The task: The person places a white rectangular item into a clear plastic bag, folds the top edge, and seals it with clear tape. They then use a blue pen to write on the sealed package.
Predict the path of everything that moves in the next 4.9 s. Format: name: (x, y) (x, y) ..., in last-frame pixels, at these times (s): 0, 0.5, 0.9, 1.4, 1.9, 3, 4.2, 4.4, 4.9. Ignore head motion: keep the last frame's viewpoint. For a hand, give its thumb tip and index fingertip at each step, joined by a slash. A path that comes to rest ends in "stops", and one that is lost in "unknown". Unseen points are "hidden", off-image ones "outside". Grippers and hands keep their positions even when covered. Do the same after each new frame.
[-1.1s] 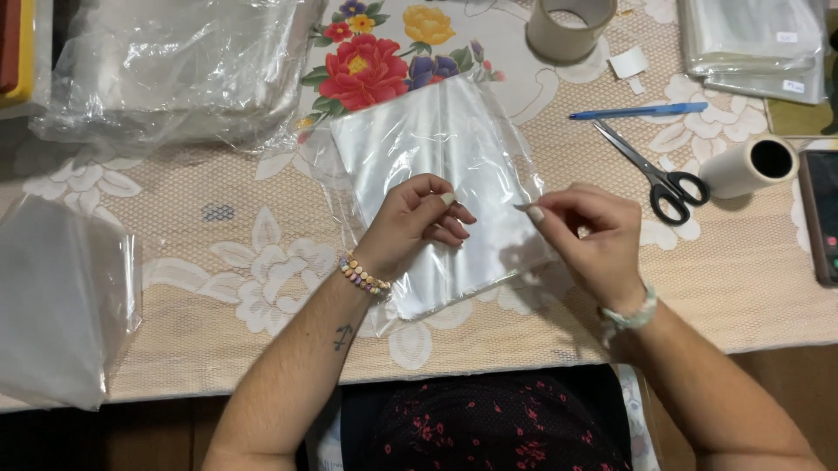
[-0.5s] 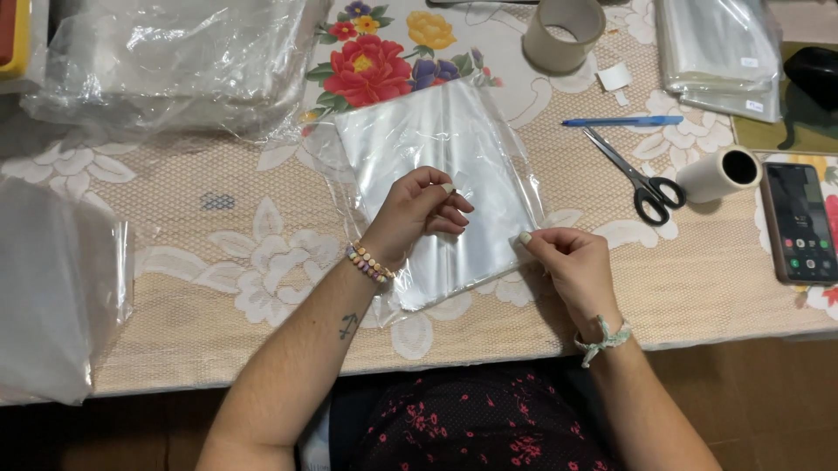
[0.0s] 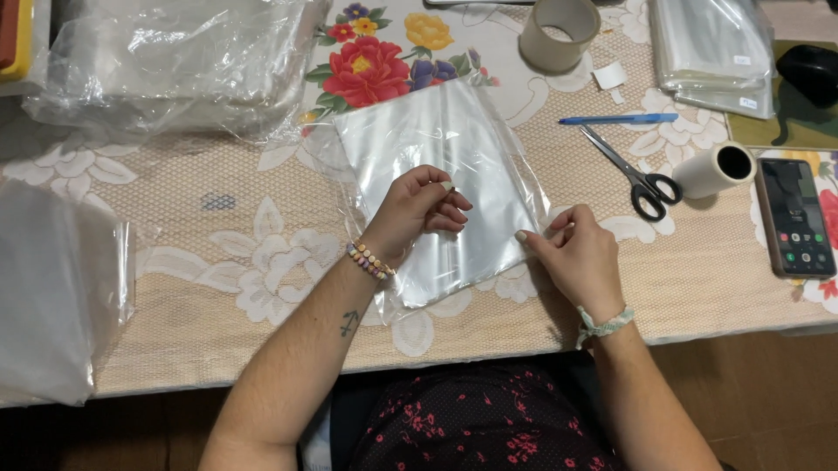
blue ballpoint pen: (618, 119) (610, 114) (669, 77) (627, 236) (631, 237) (627, 223) (578, 142) (578, 166) (593, 155)
left hand: (448, 185)/(450, 185) (449, 183)/(452, 185) (537, 156)/(544, 139) (523, 285)/(543, 245) (505, 316)/(540, 257) (508, 313)/(541, 261) (512, 308)/(544, 250) (475, 207)/(487, 169) (343, 220)/(352, 224)
right hand: (526, 236)/(552, 232) (619, 107)/(623, 122) (653, 100)/(673, 48) (573, 207)/(547, 196) (535, 235)/(535, 226) (536, 236)/(537, 232) (571, 202)/(572, 230) (580, 214)/(597, 235) (527, 193)/(537, 180)

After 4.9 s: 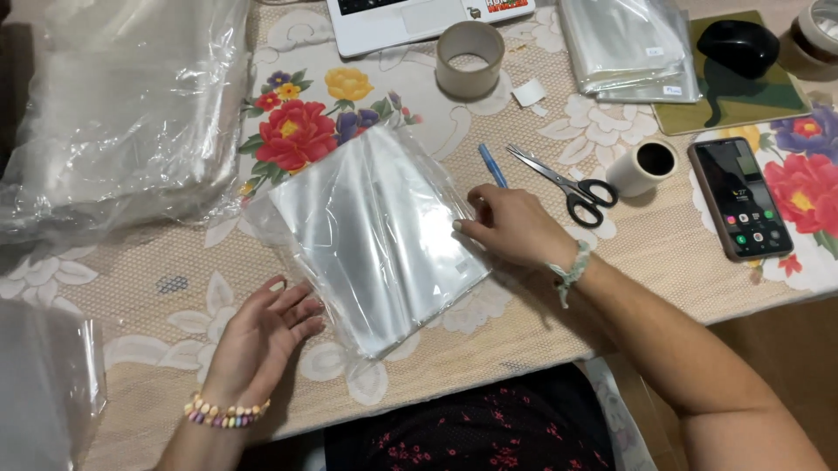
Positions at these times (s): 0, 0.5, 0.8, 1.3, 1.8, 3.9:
clear plastic package of silvery-white sheets: (380, 239) (383, 242) (386, 240) (394, 269) (364, 38) outside
small white sticker label: (467, 267) (467, 270) (467, 256) (468, 163) (471, 25) hidden
left hand: (276, 286)/(288, 288) (316, 270)/(313, 278) (306, 270)/(306, 271) (314, 261)/(316, 280) (321, 77)/(319, 89) (353, 38)/(338, 51)
right hand: (454, 225)/(467, 208) (451, 209)/(459, 217) (457, 194)/(452, 203) (438, 236)/(428, 222) outside outside

